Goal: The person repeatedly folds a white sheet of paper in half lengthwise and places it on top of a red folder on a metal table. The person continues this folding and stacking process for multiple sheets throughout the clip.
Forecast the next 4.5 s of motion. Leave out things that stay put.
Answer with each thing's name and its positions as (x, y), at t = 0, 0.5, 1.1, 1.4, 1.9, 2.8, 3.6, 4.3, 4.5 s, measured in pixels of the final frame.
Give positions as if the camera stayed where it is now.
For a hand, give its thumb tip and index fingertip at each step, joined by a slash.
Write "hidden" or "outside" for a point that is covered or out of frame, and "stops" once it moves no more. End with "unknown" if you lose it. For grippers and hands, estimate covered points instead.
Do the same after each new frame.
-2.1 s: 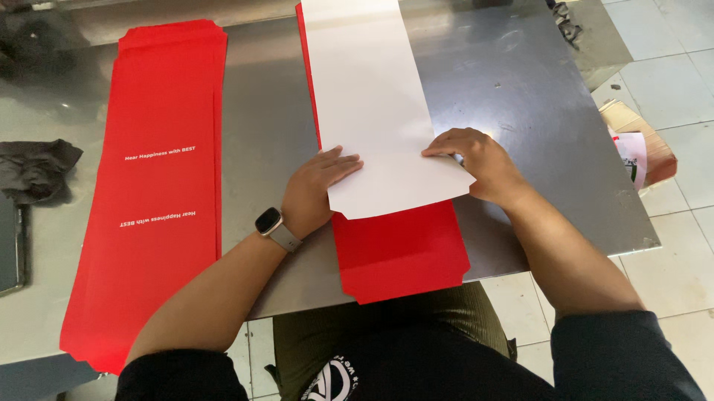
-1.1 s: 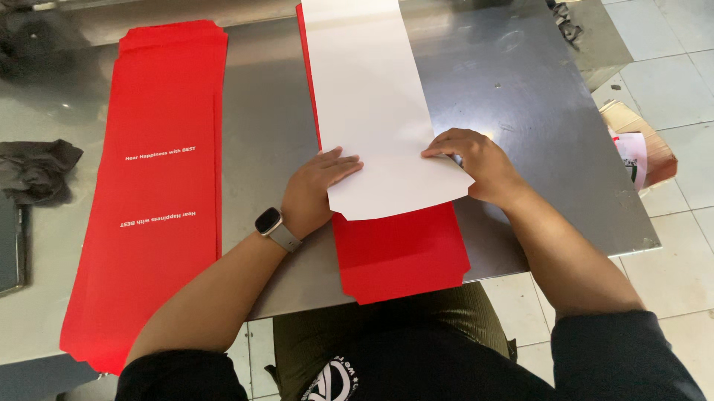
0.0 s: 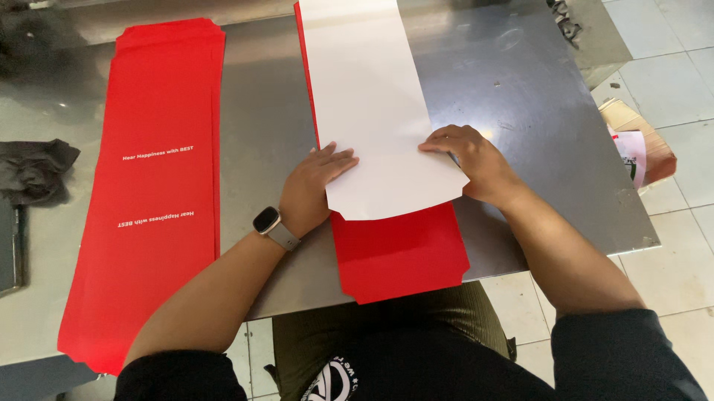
red and white printed sheet: (367, 105) (366, 99) (364, 87) (363, 82) (361, 65) stops
red and white printed sheet: (398, 252) (398, 252) (398, 252) (398, 252) (398, 252) (375, 167) (375, 151) stops
left hand: (342, 183)/(360, 163) (341, 177)/(357, 155) (338, 171)/(359, 156) (341, 173)/(358, 158) (343, 170)/(355, 157) (345, 164)/(353, 150) (353, 176)/(362, 165) (371, 262)/(391, 250) (388, 248)/(406, 236)
right hand: (446, 178)/(427, 152) (453, 164)/(423, 148) (447, 151)/(425, 142) (431, 160)/(422, 148) (398, 308)/(369, 244) (398, 222)/(398, 235) (403, 258)/(402, 213) (382, 219)/(363, 201) (375, 240)/(350, 224)

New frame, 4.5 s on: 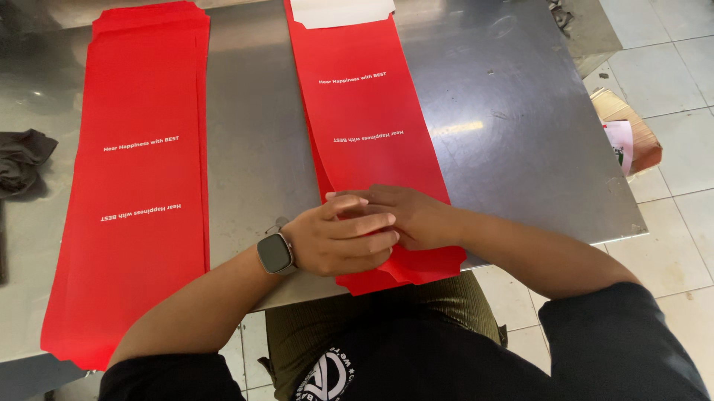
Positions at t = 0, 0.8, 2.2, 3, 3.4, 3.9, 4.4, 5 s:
red and white printed sheet: (366, 131) (372, 139) (358, 104) stops
left hand: (381, 240)/(399, 227) (316, 151)/(323, 116) (335, 161)/(343, 150) (323, 161)/(346, 152) (321, 160)/(345, 151) (323, 161)/(343, 148) stops
right hand: (368, 232)/(342, 216) (405, 221)/(397, 215) (432, 158)/(435, 154) (426, 164)/(425, 160) (425, 163)/(423, 160) (427, 158)/(426, 155) stops

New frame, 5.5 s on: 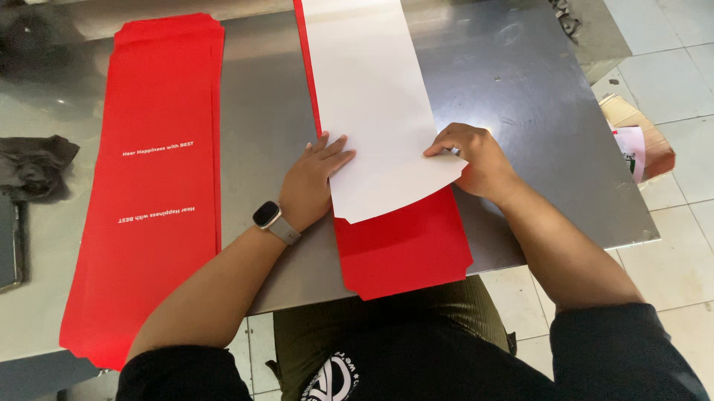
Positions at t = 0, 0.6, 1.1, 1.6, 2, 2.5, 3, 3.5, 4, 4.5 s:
red and white printed sheet: (373, 107) (373, 106) (375, 105) (377, 106) (375, 105) (375, 106) (374, 106) (374, 102) (368, 95) (373, 83)
left hand: (336, 167)/(357, 152) (334, 166)/(355, 151) (336, 167)/(355, 153) (337, 167)/(356, 153) (337, 166)/(355, 152) (342, 164)/(358, 146) (335, 166)/(355, 152) (338, 168)/(354, 148) (329, 170)/(351, 147) (330, 161)/(347, 140)
right hand: (434, 162)/(430, 156) (434, 161)/(430, 154) (435, 162)/(430, 155) (434, 162)/(429, 155) (435, 163)/(431, 155) (436, 163)/(429, 155) (435, 162)/(428, 154) (435, 161)/(427, 151) (451, 150)/(425, 142) (449, 132)/(426, 134)

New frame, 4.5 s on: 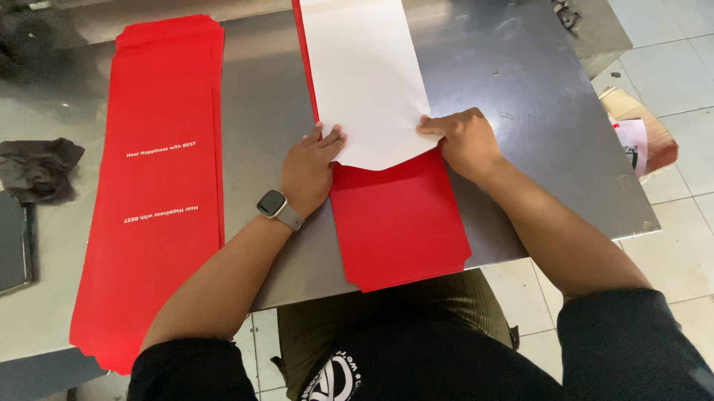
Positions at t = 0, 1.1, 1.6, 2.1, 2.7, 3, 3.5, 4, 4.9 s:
red and white printed sheet: (366, 80) (356, 70) (351, 39) (351, 39) (351, 39) (351, 39) (351, 39) (351, 39) hidden
red and white printed sheet: (397, 223) (397, 223) (397, 223) (397, 223) (397, 223) (397, 223) (397, 223) (397, 223) (384, 109)
right hand: (448, 128)/(425, 131) (440, 127)/(421, 125) (443, 127)/(422, 122) (448, 134)/(427, 114) (378, 275)/(369, 234) (382, 297)/(366, 240) (395, 300)/(366, 242) (387, 287)/(383, 267) (384, 265)/(391, 268)

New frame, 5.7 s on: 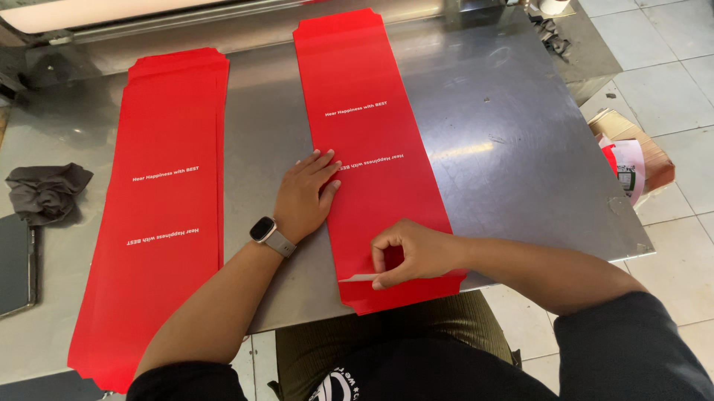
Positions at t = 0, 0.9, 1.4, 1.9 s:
left hand: (338, 179)/(341, 165) (359, 237)/(353, 239) (388, 282)/(373, 262) (384, 295)/(381, 263)
right hand: (373, 287)/(379, 280) (378, 222)/(378, 236) (373, 249)/(362, 251) (383, 248)/(362, 234)

